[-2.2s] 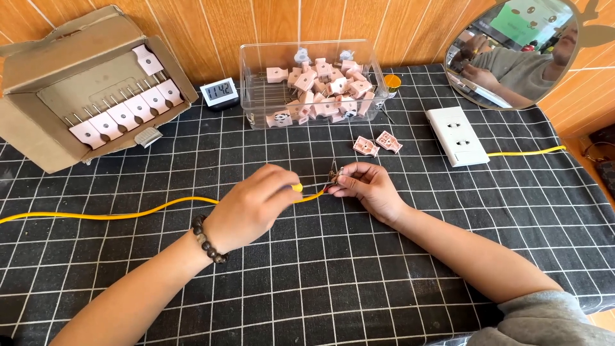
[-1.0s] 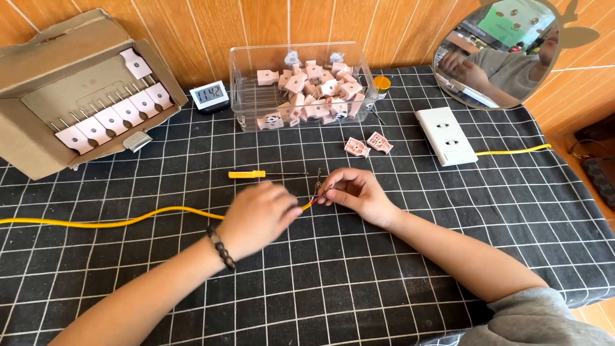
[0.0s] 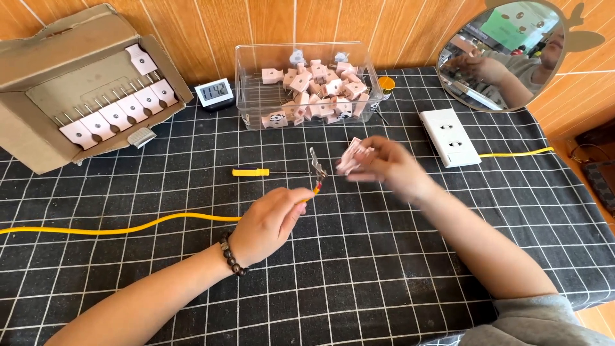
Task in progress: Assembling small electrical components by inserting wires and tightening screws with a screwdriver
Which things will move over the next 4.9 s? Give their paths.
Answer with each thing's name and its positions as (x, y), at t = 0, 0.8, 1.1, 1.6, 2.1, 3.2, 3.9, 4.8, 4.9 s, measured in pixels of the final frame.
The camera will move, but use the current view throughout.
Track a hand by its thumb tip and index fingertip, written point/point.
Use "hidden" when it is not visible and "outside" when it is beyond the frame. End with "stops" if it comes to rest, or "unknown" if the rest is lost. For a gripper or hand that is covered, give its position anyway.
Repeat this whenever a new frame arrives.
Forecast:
yellow cable with metal prongs: (161, 219) (163, 223) (164, 222) (163, 224) (163, 228) (169, 230) (153, 238) (220, 231) (145, 238)
pink plug shell base: (352, 157) (332, 178) (329, 181) (331, 188) stops
pink plug shell cover: (361, 147) (361, 147) (361, 147) (361, 147) (361, 147) (361, 147) (361, 147) (324, 155) (308, 175)
left hand: (301, 206)/(312, 194) (299, 209)/(320, 197) (298, 213)/(320, 200) (300, 217)/(321, 206) (300, 222)/(322, 207) (320, 174)/(325, 171) (327, 178)/(329, 173) (325, 160)/(327, 153) (309, 177)/(309, 171)
right hand: (357, 157)/(353, 153) (327, 193)/(320, 180) (324, 197)/(318, 173) (327, 186)/(321, 177) (328, 180)/(319, 176) (324, 180)/(315, 188) (323, 186)/(315, 191) stops

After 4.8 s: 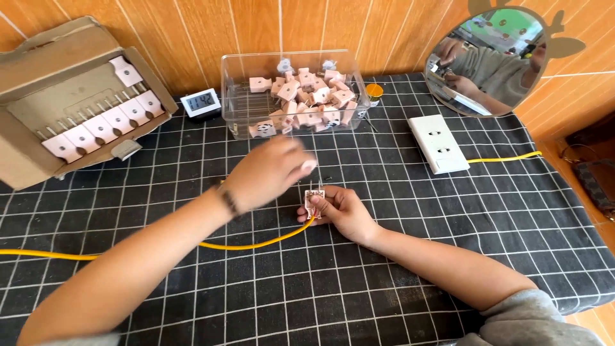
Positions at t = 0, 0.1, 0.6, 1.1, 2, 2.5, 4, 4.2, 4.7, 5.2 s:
yellow cable with metal prongs: (204, 244) (125, 255) (148, 243) (150, 242) (152, 240) (148, 243) (145, 236) (145, 237) (144, 237) (123, 244)
pink plug shell base: (314, 203) (314, 202) (315, 201) (317, 201) (322, 202) (302, 282) (316, 200) (315, 198) (314, 201) (329, 181)
pink plug shell cover: (308, 165) (293, 185) (303, 191) (313, 198) (321, 199) (302, 280) (316, 198) (314, 197) (314, 201) (329, 180)
left hand: (310, 170)/(312, 162) (294, 187)/(295, 181) (284, 212)/(284, 198) (314, 215)/(320, 198) (315, 221)/(323, 203) (311, 201)/(329, 187) (311, 207)/(311, 200) (312, 207)/(309, 176) (313, 208)/(315, 181) (247, 189)/(257, 172)
right hand: (311, 196)/(302, 200) (312, 196)/(303, 200) (312, 194)/(302, 197) (313, 199)/(306, 196) (308, 208)/(304, 194) (308, 277)/(291, 267) (306, 214)/(306, 183) (307, 212)/(308, 182) (307, 215)/(307, 186) (320, 189)/(317, 170)

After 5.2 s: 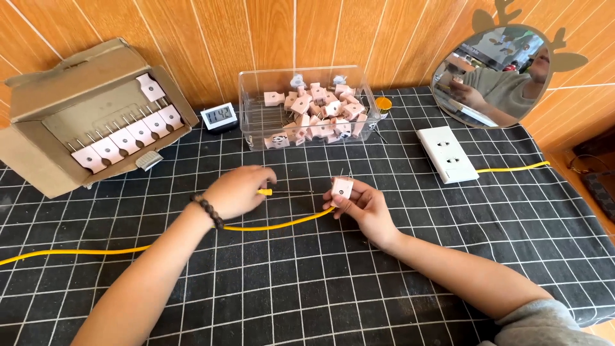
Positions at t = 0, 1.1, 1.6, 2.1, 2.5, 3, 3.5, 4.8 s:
yellow-handled screwdriver: (266, 191) (293, 205) (297, 197) (308, 207) (318, 216) (321, 216) (309, 215) (323, 214)
yellow cable with metal prongs: (147, 248) (172, 240) (171, 238) (170, 238) (168, 240) stops
pink plug shell base: (342, 189) (340, 192) (340, 193) (337, 193) (335, 197) stops
pink plug shell cover: (342, 188) (340, 190) (340, 191) (337, 191) (335, 195) stops
small dark screw: (341, 192) (339, 194) (338, 195) (336, 195) (333, 199) stops
left hand: (262, 197)/(272, 180) (304, 201)/(297, 207) (293, 186)/(292, 203) (308, 212)/(305, 210) (320, 227)/(320, 216) (315, 227)/(315, 218) (320, 227)/(304, 223) (314, 231)/(318, 226)
right hand: (334, 197)/(330, 178) (332, 197)/(328, 183) (333, 197)/(328, 183) (329, 200)/(327, 185) (327, 205)/(325, 190) stops

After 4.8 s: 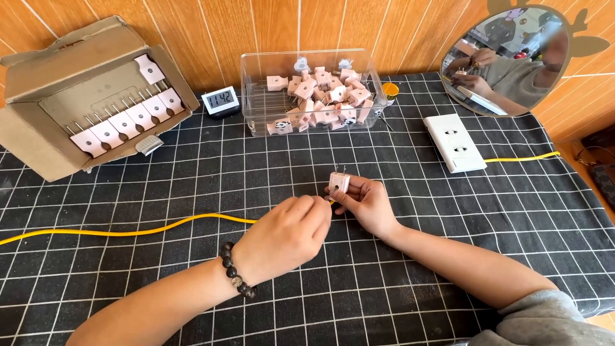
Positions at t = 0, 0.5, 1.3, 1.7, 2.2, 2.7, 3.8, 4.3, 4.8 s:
yellow-handled screwdriver: (329, 199) (308, 181) (284, 160) (268, 161) stops
yellow cable with metal prongs: (170, 226) (174, 221) (167, 223) (173, 218) (169, 216) stops
pink plug shell base: (338, 185) (351, 178) (342, 178) (360, 175) (334, 199) (328, 190) (321, 186) (320, 191) (320, 191)
pink plug shell cover: (337, 184) (348, 177) (341, 177) (357, 173) (335, 199) (329, 190) (321, 189) (320, 195) (320, 195)
white power strip: (455, 143) (455, 143) (455, 143) (455, 143) (455, 143) (445, 143) (336, 200) (332, 197) (332, 196)
small dark screw: (336, 187) (345, 181) (341, 178) (356, 172) hidden hidden hidden hidden hidden
left hand: (319, 217)/(323, 212) (307, 191)/(306, 188) (279, 168)/(280, 153) (336, 227)/(341, 212) (330, 209)/(334, 189) (324, 200)/(327, 181) (325, 197)/(321, 183) (318, 223)/(319, 172) (320, 220)/(319, 175)
right hand: (331, 192)/(330, 178) (340, 185)/(347, 167) (349, 182)/(335, 161) (367, 177)/(349, 161) (361, 173)/(369, 150) (427, 155)/(460, 146) (335, 223)/(328, 177) (336, 224)/(332, 171) (336, 224)/(335, 169)

